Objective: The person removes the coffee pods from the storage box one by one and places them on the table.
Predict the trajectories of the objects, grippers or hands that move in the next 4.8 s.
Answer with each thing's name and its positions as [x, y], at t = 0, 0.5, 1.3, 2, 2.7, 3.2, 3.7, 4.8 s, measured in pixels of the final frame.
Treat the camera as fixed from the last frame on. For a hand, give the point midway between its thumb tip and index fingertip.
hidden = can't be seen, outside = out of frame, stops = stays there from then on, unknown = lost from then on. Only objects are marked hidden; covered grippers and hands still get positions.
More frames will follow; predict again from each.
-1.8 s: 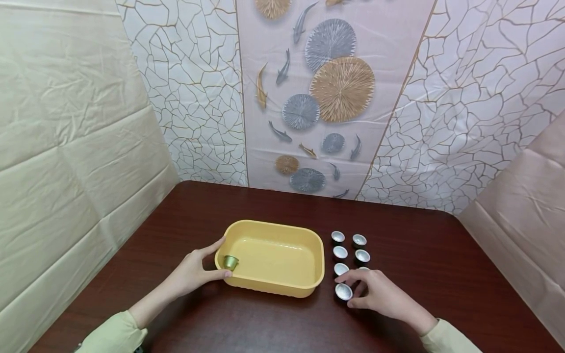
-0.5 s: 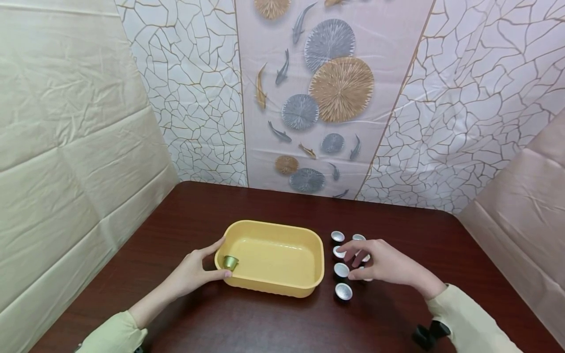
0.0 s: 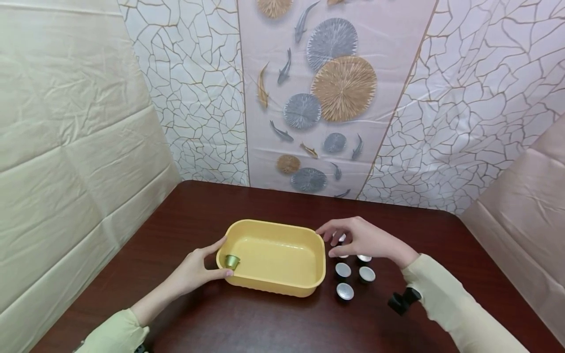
green coffee pod with silver lid: [232, 262] [232, 262] [232, 262] [232, 262] [234, 264] [231, 263] [234, 260] [247, 233]
right hand: [327, 244] [301, 230] [255, 227] [238, 252] [240, 263] [239, 264] [239, 263] [254, 234]

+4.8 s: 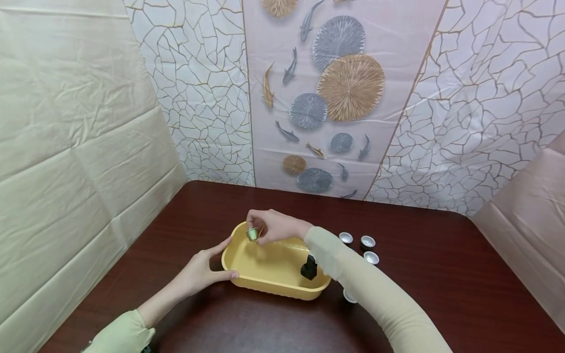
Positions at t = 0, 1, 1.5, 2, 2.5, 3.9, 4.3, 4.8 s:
green coffee pod with silver lid: [252, 234] [260, 232] [260, 232] [264, 231] [276, 231] [341, 248] [367, 262] [378, 276]
right hand: [259, 235] [261, 237] [260, 233] [266, 232] [277, 233] [341, 248] [367, 261] [378, 272]

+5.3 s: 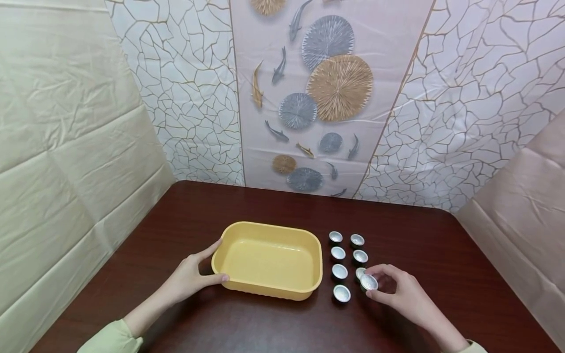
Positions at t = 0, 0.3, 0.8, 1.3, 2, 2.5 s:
green coffee pod with silver lid: [369, 283] [370, 286] [368, 289] [368, 292] [367, 297] [366, 297]
right hand: [369, 281] [370, 283] [368, 286] [368, 290] stops

